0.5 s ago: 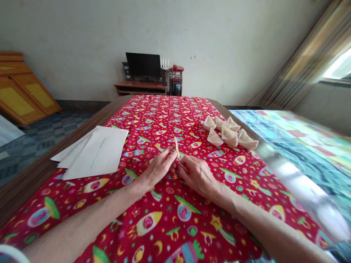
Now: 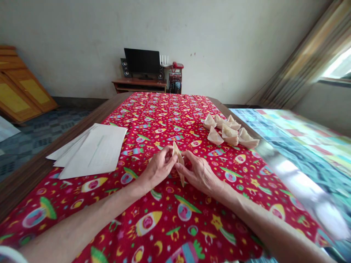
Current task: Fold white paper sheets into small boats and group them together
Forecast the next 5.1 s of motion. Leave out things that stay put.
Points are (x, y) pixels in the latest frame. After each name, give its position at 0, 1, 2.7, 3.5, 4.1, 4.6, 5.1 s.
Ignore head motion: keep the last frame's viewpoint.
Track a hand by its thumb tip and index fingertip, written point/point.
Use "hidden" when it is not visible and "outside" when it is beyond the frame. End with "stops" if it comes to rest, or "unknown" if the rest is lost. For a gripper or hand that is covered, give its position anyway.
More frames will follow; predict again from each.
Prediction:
folded white paper boat: (179, 161) (180, 166) (229, 127) (230, 128) (230, 134) stops
left hand: (179, 155)/(178, 155) (178, 162)/(179, 152) (173, 162)/(182, 162) (172, 164)/(182, 166) (137, 157)/(143, 151) (112, 167)/(113, 157) (111, 166)/(107, 168)
right hand: (178, 164)/(179, 161) (186, 162)/(189, 169) (220, 131)/(220, 136) (218, 130)/(220, 135) (186, 161)/(191, 166) stops

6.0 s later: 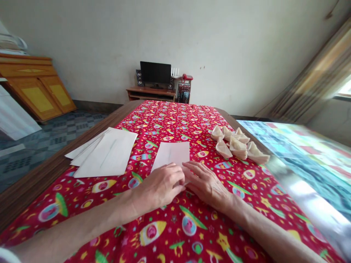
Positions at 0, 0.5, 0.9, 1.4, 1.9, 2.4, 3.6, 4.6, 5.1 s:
white paper sheet: (172, 159) (178, 163) (183, 170) (182, 166) (185, 164) (184, 164) stops
left hand: (184, 187)/(182, 187) (161, 184)/(169, 168) (165, 178)/(166, 183) (166, 167)/(162, 173) (179, 170)/(184, 156) (181, 180)/(186, 167) (181, 183)/(189, 172) (168, 177)/(176, 170) (168, 173)/(177, 160)
right hand: (187, 183)/(180, 175) (197, 178)/(189, 176) (203, 181)/(200, 184) (194, 164)/(198, 171) (193, 163)/(197, 165) (194, 161)/(198, 166) (185, 189)/(183, 170) (183, 182)/(178, 179) (182, 178)/(180, 178)

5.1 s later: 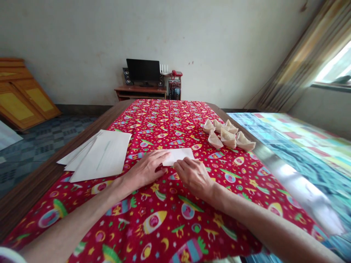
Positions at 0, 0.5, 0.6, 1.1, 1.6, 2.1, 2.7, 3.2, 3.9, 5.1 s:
white paper sheet: (177, 156) (176, 165) (176, 165) (176, 159) (175, 158) (176, 158) (176, 157) (176, 156) (176, 158) (182, 146)
left hand: (164, 168)/(172, 154) (162, 171)/(172, 171) (164, 173)/(173, 173) (165, 165)/(166, 167) (167, 157)/(162, 164) (169, 156)/(172, 152) (178, 172)/(184, 162) (178, 175)/(184, 162) (161, 177)/(166, 165) (163, 166)/(172, 149)
right hand: (178, 170)/(177, 171) (191, 169)/(185, 169) (192, 170)/(186, 171) (189, 167)/(189, 171) (187, 160)/(190, 166) (187, 158)/(191, 163) (187, 159)/(192, 164) (184, 175)/(179, 165) (191, 174)/(185, 166) (193, 153)/(196, 156)

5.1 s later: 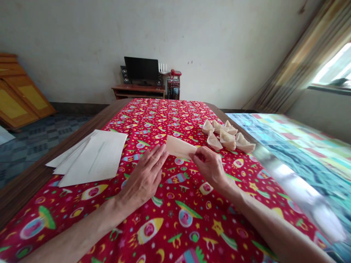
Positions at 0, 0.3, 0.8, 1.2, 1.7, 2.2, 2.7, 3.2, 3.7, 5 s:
white paper sheet: (180, 148) (179, 156) (176, 165) stops
left hand: (160, 170)/(170, 152) (160, 169)/(169, 151) (172, 182)/(178, 175) (171, 184)/(174, 182) (169, 176)/(165, 182) (168, 176)/(163, 182) (168, 177)/(161, 182) (166, 176)/(161, 181) (168, 177)/(162, 181) (145, 195)/(167, 185)
right hand: (192, 155)/(194, 159) (189, 166)/(189, 168) (184, 178)/(185, 180) (183, 183)/(182, 183) (189, 183)/(187, 185) (190, 188)/(182, 181) (190, 187)/(184, 181) (189, 187)/(181, 179) (190, 186)/(185, 184) (189, 186)/(183, 182)

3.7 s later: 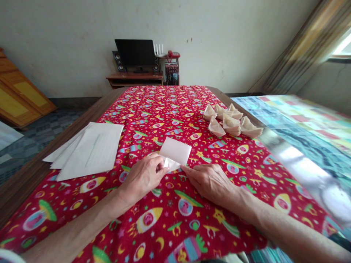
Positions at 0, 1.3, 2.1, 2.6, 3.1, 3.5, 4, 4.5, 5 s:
white paper sheet: (174, 154) (173, 156) (176, 154) (175, 162) (171, 159) (169, 157) stops
left hand: (167, 167)/(161, 171) (144, 185)/(166, 175) (164, 174)/(174, 170) (159, 153)/(167, 153) (154, 173)/(170, 168) (154, 174)/(170, 168) (155, 176)/(173, 168) (156, 177)/(174, 168) (159, 178)/(175, 168)
right hand: (190, 175)/(185, 173) (189, 175)/(184, 171) (198, 156)/(188, 146) (183, 177)/(181, 175) (180, 167)/(183, 173) (175, 159)/(181, 163) (175, 159)/(180, 162) (176, 156)/(179, 158) (175, 180)/(169, 174)

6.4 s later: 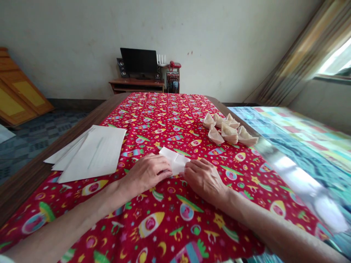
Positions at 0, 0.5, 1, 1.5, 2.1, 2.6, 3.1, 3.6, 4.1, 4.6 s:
left hand: (171, 173)/(171, 174) (171, 167)/(175, 149) (172, 169)/(176, 154) (171, 168)/(175, 153) (172, 167)/(175, 150) (172, 166)/(174, 143) (171, 165)/(172, 150) (171, 160)/(169, 156) (164, 159)/(168, 161) (157, 165)/(161, 164)
right hand: (184, 172)/(188, 178) (184, 168)/(191, 163) (188, 164)/(190, 165) (189, 166)/(190, 165) (190, 165)/(192, 167) (181, 160)/(181, 150) (181, 159)/(185, 161) (181, 161)/(183, 160) (182, 163)/(183, 166) (187, 168)/(186, 168)

